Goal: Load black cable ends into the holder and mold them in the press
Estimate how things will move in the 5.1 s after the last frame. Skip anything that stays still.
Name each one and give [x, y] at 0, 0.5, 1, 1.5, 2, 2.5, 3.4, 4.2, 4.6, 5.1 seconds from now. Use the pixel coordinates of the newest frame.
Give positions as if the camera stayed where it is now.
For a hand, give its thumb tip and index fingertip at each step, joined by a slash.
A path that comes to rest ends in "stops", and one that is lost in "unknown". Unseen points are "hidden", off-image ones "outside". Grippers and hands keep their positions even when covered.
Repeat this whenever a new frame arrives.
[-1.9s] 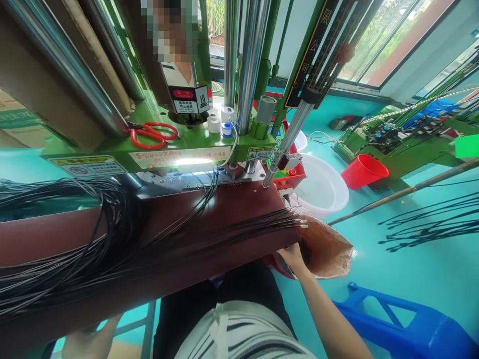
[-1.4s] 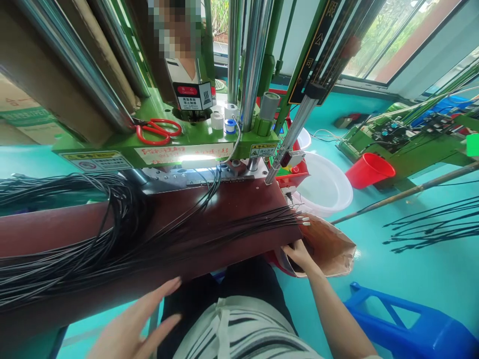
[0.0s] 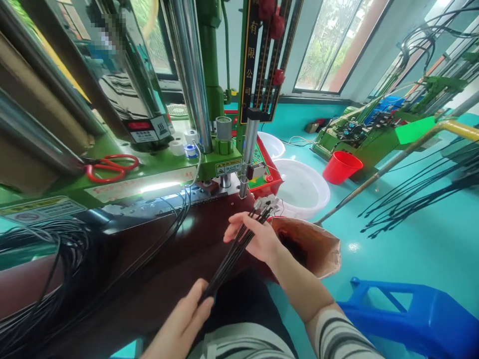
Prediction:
bunch of black cables with bare metal plugs: [219, 277] [211, 289] [210, 292] [187, 283] [206, 289] [210, 291] [208, 294] [210, 290] [203, 288] [206, 290]
slotted metal holder bar: hidden hidden hidden [208, 203] [223, 217] [224, 215] [216, 218] [215, 222] [217, 219] [212, 226]
left hand: [211, 302]/[210, 290] [225, 254]/[228, 258] [217, 241]/[219, 252] [201, 236]/[205, 242] [226, 240]/[223, 246] [231, 242]/[229, 243] [226, 241]/[221, 245] [219, 236]/[214, 245] [196, 230]/[204, 230] [205, 232]/[202, 240]
right hand: [244, 221]/[230, 222] [213, 211]/[195, 208] [194, 236]/[184, 234] [222, 207]/[216, 202] [235, 230]/[229, 229] [234, 233]/[227, 225] [232, 237]/[226, 224] [231, 238]/[224, 226] [233, 236]/[227, 224] [231, 239]/[223, 229]

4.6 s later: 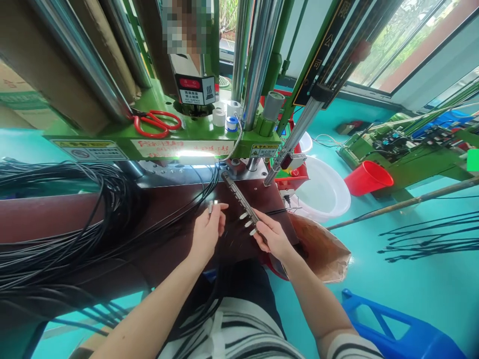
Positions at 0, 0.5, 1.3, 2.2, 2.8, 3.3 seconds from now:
slotted metal holder bar: [242, 201] [236, 206] [234, 209] [233, 210] [231, 211] [230, 213]
left hand: [223, 207]/[228, 209] [230, 210]/[225, 218] [226, 210]/[223, 222] [221, 208]/[220, 218] [216, 209]/[213, 222] [214, 210]/[208, 225]
right hand: [257, 222]/[250, 209] [254, 225]/[246, 213] [254, 226]/[243, 214] stops

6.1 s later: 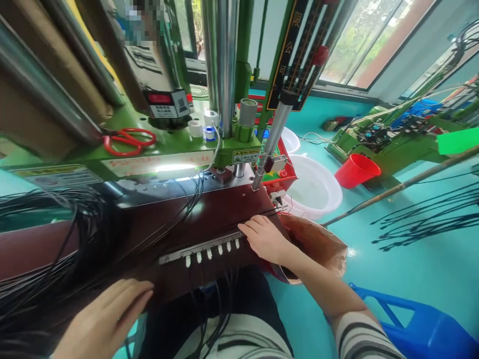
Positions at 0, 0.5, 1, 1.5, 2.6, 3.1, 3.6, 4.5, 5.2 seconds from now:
bunch of black cables with bare metal plugs: [216, 294] [227, 275] [226, 241] stops
slotted metal holder bar: [204, 246] [220, 228] [217, 199] [205, 201] stops
bunch of black cables with molded ends: [191, 204] [191, 204] [191, 204] [191, 204] [191, 204] [191, 204] [191, 204] [193, 189] [185, 182]
left hand: [147, 304]/[155, 293] [144, 311]/[152, 302] [138, 277]/[146, 271] [163, 210]/[166, 212] [173, 197]/[176, 200] [175, 197]/[178, 200] [173, 197]/[177, 199] [190, 177]/[197, 176] [180, 163]/[192, 162]
right hand: [249, 238]/[237, 230] [257, 221]/[247, 222] [245, 194]/[238, 194] [236, 196]/[223, 194] [225, 181]/[219, 178] unknown

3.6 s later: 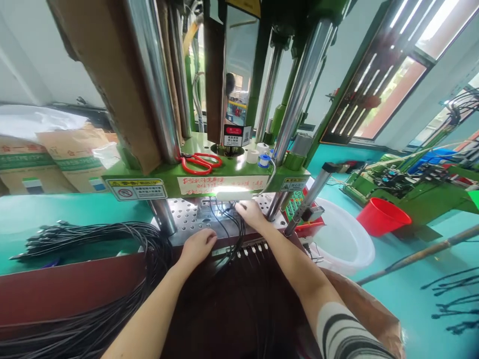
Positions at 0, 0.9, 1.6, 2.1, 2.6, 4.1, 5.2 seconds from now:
bunch of black cables with bare metal plugs: [258, 294] [258, 294] [258, 294] [258, 294] [258, 294] [258, 294] [246, 251]
slotted metal holder bar: [239, 246] [239, 246] [239, 246] [239, 246] [239, 246] [238, 246] [229, 201]
bunch of black cables with molded ends: [237, 239] [237, 233] [237, 228] [249, 254] [231, 325] hidden hidden
slotted metal holder bar: hidden [230, 201] [227, 205] [225, 207] [224, 230] [239, 232] [239, 232]
left hand: [214, 237]/[215, 240] [232, 219]/[238, 218] [230, 208]/[237, 206] [256, 241]/[258, 244] [246, 321]/[249, 329] [124, 237]/[123, 241] [254, 251]/[249, 249]
right hand: [239, 210]/[239, 213] [255, 205]/[253, 200] unknown

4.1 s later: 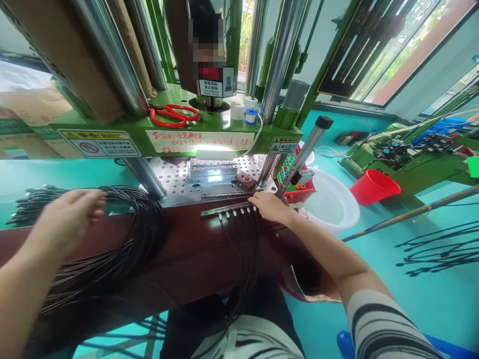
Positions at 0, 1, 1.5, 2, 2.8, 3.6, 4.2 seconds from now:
bunch of black cables with bare metal plugs: [249, 251] [237, 212] [221, 202] [223, 203] [224, 204] [220, 207] [221, 208]
slotted metal holder bar: [228, 207] [218, 166] hidden hidden hidden hidden hidden
left hand: [108, 196]/[109, 200] [242, 211]/[237, 209] [227, 179]/[225, 180] [218, 176]/[214, 176] [198, 175]/[200, 176] [205, 172]/[207, 173] [214, 170]/[216, 174]
right hand: [261, 206]/[251, 203] [233, 160]/[234, 160] unknown

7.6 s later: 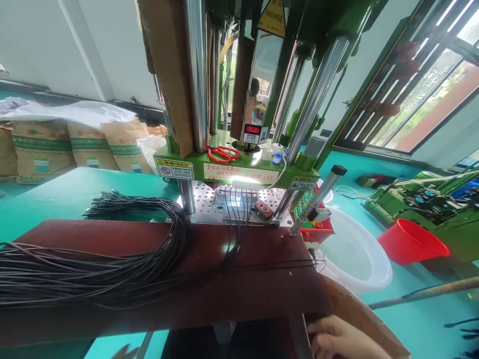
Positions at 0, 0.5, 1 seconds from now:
right hand: [321, 341]/[307, 331] [299, 305]/[299, 290] [299, 304]/[301, 287]

